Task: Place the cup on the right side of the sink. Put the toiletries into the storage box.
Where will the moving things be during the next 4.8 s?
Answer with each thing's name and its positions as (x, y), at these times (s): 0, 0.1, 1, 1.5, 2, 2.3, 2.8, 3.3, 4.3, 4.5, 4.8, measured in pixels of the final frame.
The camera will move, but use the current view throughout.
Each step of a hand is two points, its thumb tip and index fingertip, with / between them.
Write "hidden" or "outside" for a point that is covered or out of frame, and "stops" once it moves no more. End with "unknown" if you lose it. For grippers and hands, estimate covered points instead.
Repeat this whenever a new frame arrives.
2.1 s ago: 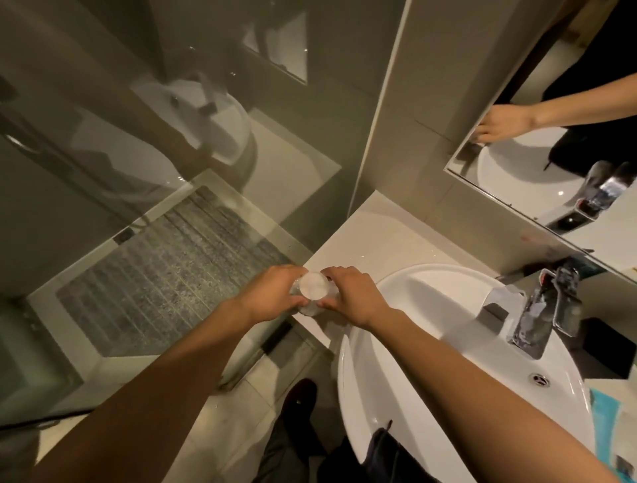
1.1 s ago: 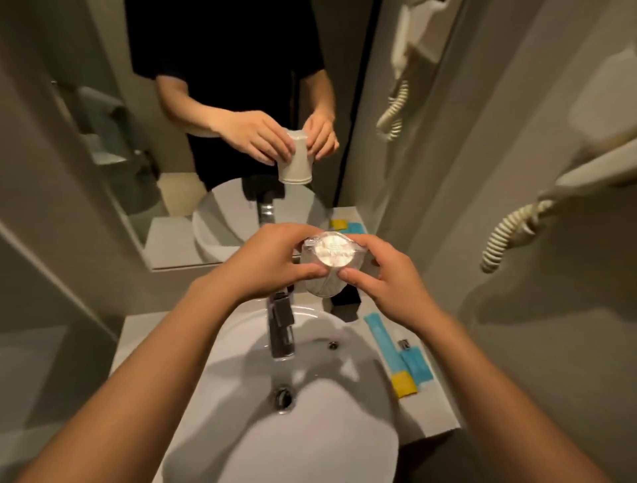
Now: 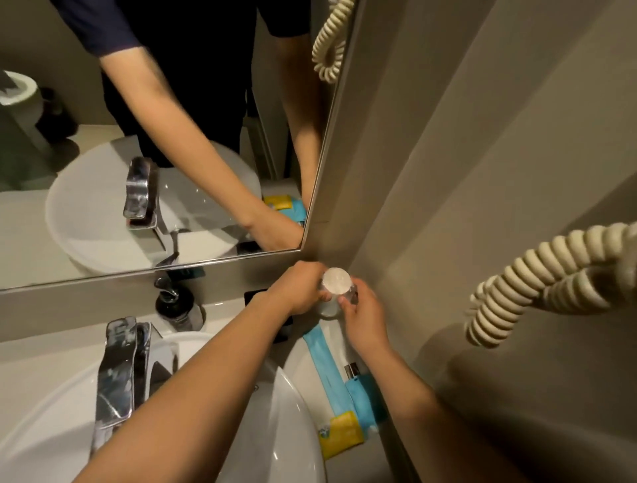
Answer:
white paper cup in plastic wrap: (333, 290) (333, 294) (336, 306) stops
long teal toiletry packet: (327, 368) (327, 368) (327, 368) (318, 358) (331, 356) (326, 304) (257, 290) stops
long white toiletry packet with black logo: (350, 367) (350, 367) (350, 367) (350, 367) (350, 367) (350, 367) hidden hidden (345, 351) (339, 350) (351, 352)
left hand: (328, 298)/(327, 280) (329, 299)/(325, 283) (292, 318)/(273, 286) (243, 360)/(196, 337) (244, 364)/(194, 341) (247, 363)/(196, 340) (247, 362)/(195, 339) (241, 359)/(191, 336) (246, 366)/(197, 343) stops
right hand: (341, 296)/(344, 278) (341, 299)/(343, 282) (342, 334)/(349, 321) (315, 358)/(327, 348) (327, 339)/(332, 340) (327, 292)/(330, 291) (257, 278)/(261, 278) (256, 287)/(265, 275) (347, 371)/(356, 363) (346, 369)/(352, 364) (360, 349)/(361, 364)

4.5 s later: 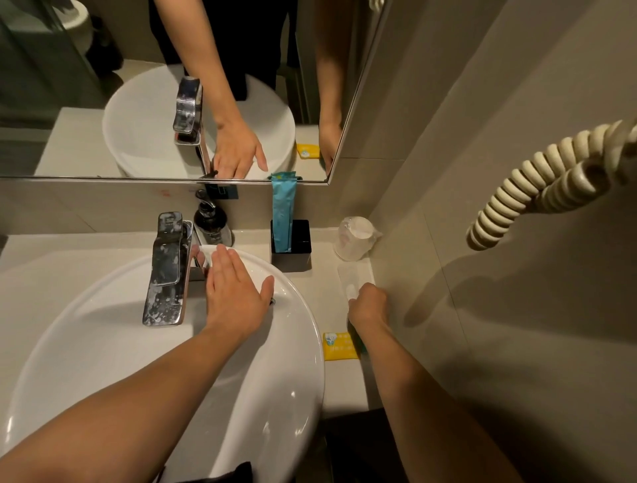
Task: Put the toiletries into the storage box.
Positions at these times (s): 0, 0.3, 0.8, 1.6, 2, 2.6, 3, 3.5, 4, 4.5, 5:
long white toiletry packet with black logo: (352, 285) (363, 282) (324, 193) (299, 211) (304, 209) stops
small teal sachet: (352, 318) (352, 318) (352, 318) (352, 318) (352, 318) (339, 317) (307, 218) (286, 229) (285, 239) (291, 241) (291, 241)
right hand: (356, 299)/(362, 297) (373, 280)/(371, 292) (331, 190)/(334, 200) (310, 216)/(316, 208) (348, 298)/(356, 297) (343, 306)/(348, 302) (338, 220)/(330, 228) (309, 230)/(308, 232) (307, 235)/(305, 233) (340, 308)/(344, 302) (332, 350)/(336, 332)

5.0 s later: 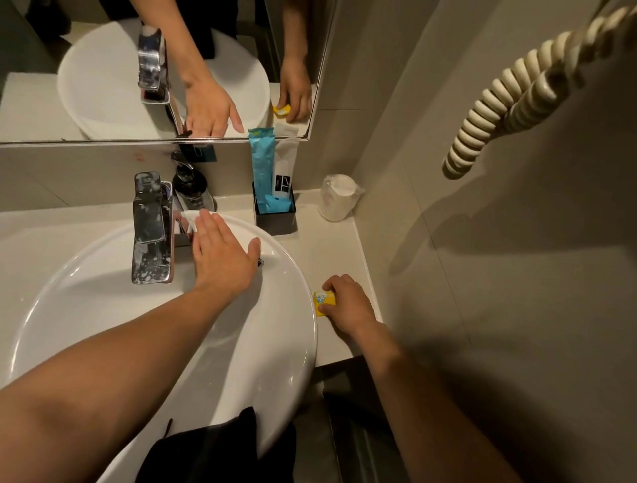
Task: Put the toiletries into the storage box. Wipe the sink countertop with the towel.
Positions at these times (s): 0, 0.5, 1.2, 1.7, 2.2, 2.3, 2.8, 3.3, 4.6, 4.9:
small yellow sachet: (324, 303) (324, 261) (278, 190) (277, 204) stops
dark towel: (204, 450) (204, 450) (204, 450) (204, 450) (204, 450) (204, 450) (204, 450) (210, 462) outside outside
left hand: (253, 239)/(210, 216) (255, 241)/(212, 218) (256, 238)/(212, 213) (253, 235)/(210, 212) (254, 230)/(213, 208) (257, 235)/(223, 206) (208, 427)/(204, 388) (194, 480)/(176, 461) outside outside
right hand: (322, 305)/(325, 288) (332, 248)/(330, 246) (293, 181)/(289, 190) (287, 196)/(287, 197) (289, 200)/(289, 197) (286, 208)/(287, 206) (218, 432)/(237, 397) (218, 457)/(232, 443) (20, 223)/(47, 209) (27, 275)/(104, 227)

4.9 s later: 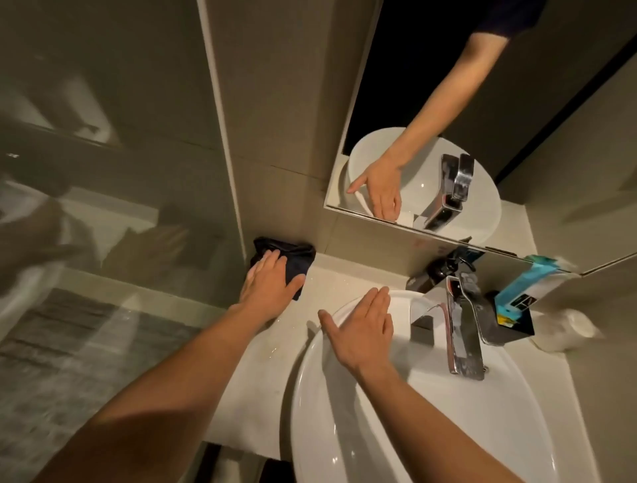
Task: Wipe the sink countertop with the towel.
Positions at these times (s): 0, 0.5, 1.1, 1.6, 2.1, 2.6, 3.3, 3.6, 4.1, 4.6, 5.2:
dark towel: (284, 263) (288, 259) (267, 313) (243, 384) (233, 423) (242, 304) (317, 265) (313, 273) (286, 314) (260, 377) outside
left hand: (301, 273)/(281, 252) (303, 271)/(292, 245) (283, 336)/(271, 303) (282, 443)/(247, 377) (243, 476)/(240, 426) (225, 273)/(249, 284) (341, 292)/(339, 268) (330, 299)/(333, 279) (304, 340)/(309, 322) (279, 413)/(284, 386) (216, 464)/(251, 469)
right hand: (325, 308)/(377, 289) (329, 309)/(382, 289) (330, 306)/(383, 289) (330, 311)/(382, 291) (328, 319)/(380, 298) (321, 317)/(374, 295) (328, 310)/(380, 290) (331, 305)/(381, 289) (331, 309)/(383, 291) (330, 310)/(381, 291) (327, 322)/(378, 300)

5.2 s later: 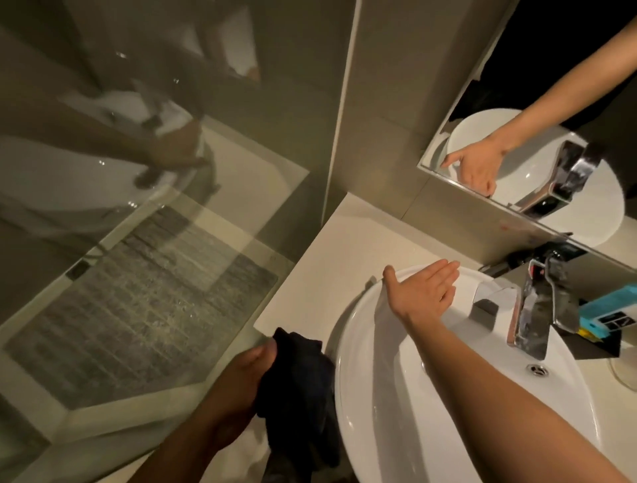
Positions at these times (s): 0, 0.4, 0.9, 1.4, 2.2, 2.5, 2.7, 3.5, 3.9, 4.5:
dark towel: (297, 393) (363, 209) (446, 240) (438, 239) (391, 245) (364, 253) (346, 267) (302, 335) (306, 443) outside
left hand: (276, 339)/(301, 355) (364, 187)/(377, 202) (444, 251)/(451, 246) (450, 257)/(464, 255) (397, 261)/(419, 252) (380, 265)/(393, 259) (365, 277)/(375, 267) (307, 360)/(325, 327) (296, 430)/(312, 412) outside
right hand: (390, 269)/(447, 266) (388, 258)/(445, 256) (394, 258)/(453, 255) (396, 257)/(456, 254) (403, 255)/(457, 255) (397, 256)/(455, 256) (399, 257)/(452, 256) (385, 404)/(413, 366) outside/(394, 435) outside

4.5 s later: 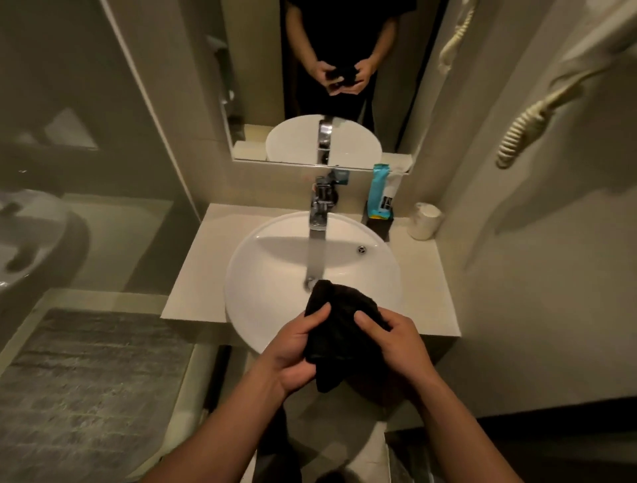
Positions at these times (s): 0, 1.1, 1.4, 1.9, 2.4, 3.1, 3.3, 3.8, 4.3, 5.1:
dark towel: (341, 333) (429, 258) (429, 260) (431, 277) (441, 313) (444, 274) (416, 247) (410, 252) (424, 277) (414, 371)
left hand: (338, 308)/(352, 303) (385, 226)/(357, 211) (388, 224)/(355, 209) (384, 228)/(351, 213) (385, 230)/(352, 214) (389, 230)/(356, 214) (389, 231)/(356, 214) (385, 229)/(353, 214) (384, 228)/(351, 214) (382, 273)/(377, 278)
right hand: (355, 311)/(349, 318) (426, 256)/(437, 248) (414, 248)/(434, 239) (420, 268)/(436, 257) (433, 307)/(444, 293) (458, 267)/(442, 270) (420, 244)/(417, 240) (394, 256)/(389, 247) (410, 277)/(404, 269) (433, 352)/(405, 351)

